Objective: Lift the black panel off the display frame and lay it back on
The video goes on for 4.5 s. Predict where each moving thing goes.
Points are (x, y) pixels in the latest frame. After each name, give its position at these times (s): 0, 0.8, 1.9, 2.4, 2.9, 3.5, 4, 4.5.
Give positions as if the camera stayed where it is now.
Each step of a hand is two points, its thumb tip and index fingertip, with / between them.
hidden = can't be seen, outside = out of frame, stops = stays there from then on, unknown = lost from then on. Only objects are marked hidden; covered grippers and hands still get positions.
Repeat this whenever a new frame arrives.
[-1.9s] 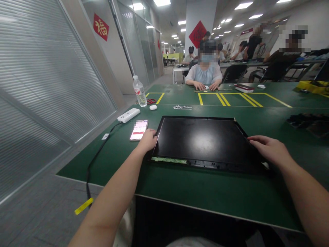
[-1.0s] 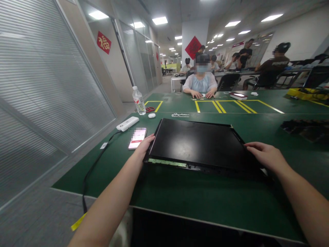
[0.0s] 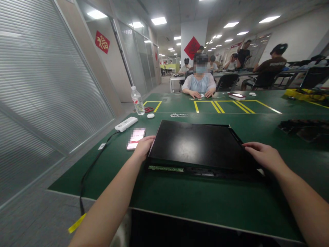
thin black panel: (197, 143) (200, 137) (254, 128) (265, 130) (277, 132) (278, 135) (278, 134) (260, 129)
left hand: (159, 140)/(159, 137) (159, 137)/(157, 131) (161, 142)/(161, 140) (161, 145)/(161, 142) (161, 145)/(161, 143) (161, 146)/(162, 143) (161, 146)/(162, 143) (161, 144)/(161, 140)
right hand: (246, 147)/(243, 148) (244, 144)/(245, 144) (278, 138)/(281, 137) unknown

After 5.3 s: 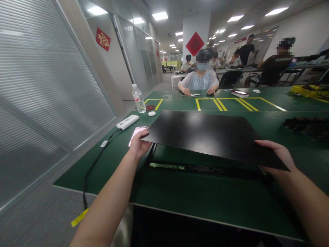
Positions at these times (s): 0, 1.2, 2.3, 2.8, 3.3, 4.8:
thin black panel: (206, 133) (200, 136) (201, 138) (200, 139) stops
left hand: (148, 133)/(151, 127) (152, 135)/(155, 129) (155, 138)/(157, 133) (154, 141)/(156, 136) (158, 140)/(161, 130) (160, 136)/(160, 132)

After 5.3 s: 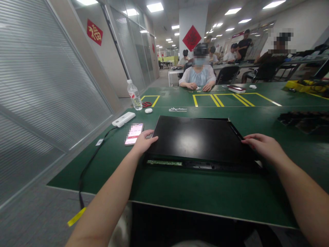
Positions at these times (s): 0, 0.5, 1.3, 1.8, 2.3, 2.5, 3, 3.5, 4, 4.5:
left hand: (159, 138)/(156, 133) (158, 141)/(158, 137) (158, 142)/(157, 139) (159, 143)/(157, 139) (159, 143)/(158, 135) (162, 144)/(161, 135) (164, 159)/(169, 146) (163, 160)/(169, 147) (163, 159)/(168, 146) (159, 159)/(168, 144)
right hand: (245, 140)/(244, 140) (245, 140)/(244, 140) (247, 139)/(245, 139) (246, 140)/(245, 140) (245, 140)/(244, 141) (243, 141)/(244, 142) (237, 143)/(233, 139) (235, 146)/(230, 140) stops

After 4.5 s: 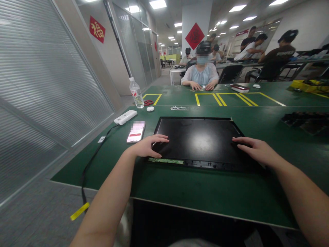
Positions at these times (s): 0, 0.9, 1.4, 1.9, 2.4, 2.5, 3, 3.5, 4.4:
left hand: (160, 157)/(169, 142) (161, 157)/(169, 145) (161, 156)/(169, 145) (164, 144)/(165, 134) (155, 139)/(156, 137) (154, 139)/(156, 137) (154, 134)/(157, 130) (155, 132)/(155, 126) (159, 132)/(156, 127)
right hand: (237, 145)/(232, 141) (237, 145)/(231, 142) (237, 145)/(231, 141) (238, 144)/(233, 141) (246, 143)/(246, 141) stops

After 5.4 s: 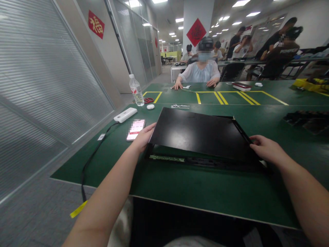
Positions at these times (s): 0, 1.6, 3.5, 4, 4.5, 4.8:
thin black panel: (200, 133) (204, 124) (279, 123) (277, 123) stops
left hand: (161, 129)/(160, 123) (157, 131)/(159, 114) (154, 137)/(160, 130) stops
right hand: (250, 144)/(248, 140) (253, 133)/(252, 134) (298, 134)/(305, 134) unknown

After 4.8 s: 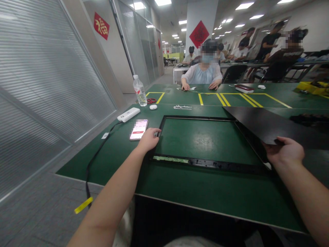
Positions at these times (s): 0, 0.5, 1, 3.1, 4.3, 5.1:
thin black panel: (278, 126) (278, 126) (276, 124) (206, 136) (204, 135) (203, 137)
left hand: (156, 138)/(161, 132) (156, 139)/(162, 132) (159, 136)/(162, 131) (163, 133)/(160, 130) (164, 135)/(161, 129) (164, 136)/(162, 128)
right hand: (274, 139)/(281, 135) (273, 140)/(279, 135) (281, 137)/(287, 132) (249, 143)/(250, 140) (247, 144)/(248, 139) (253, 143)/(251, 137)

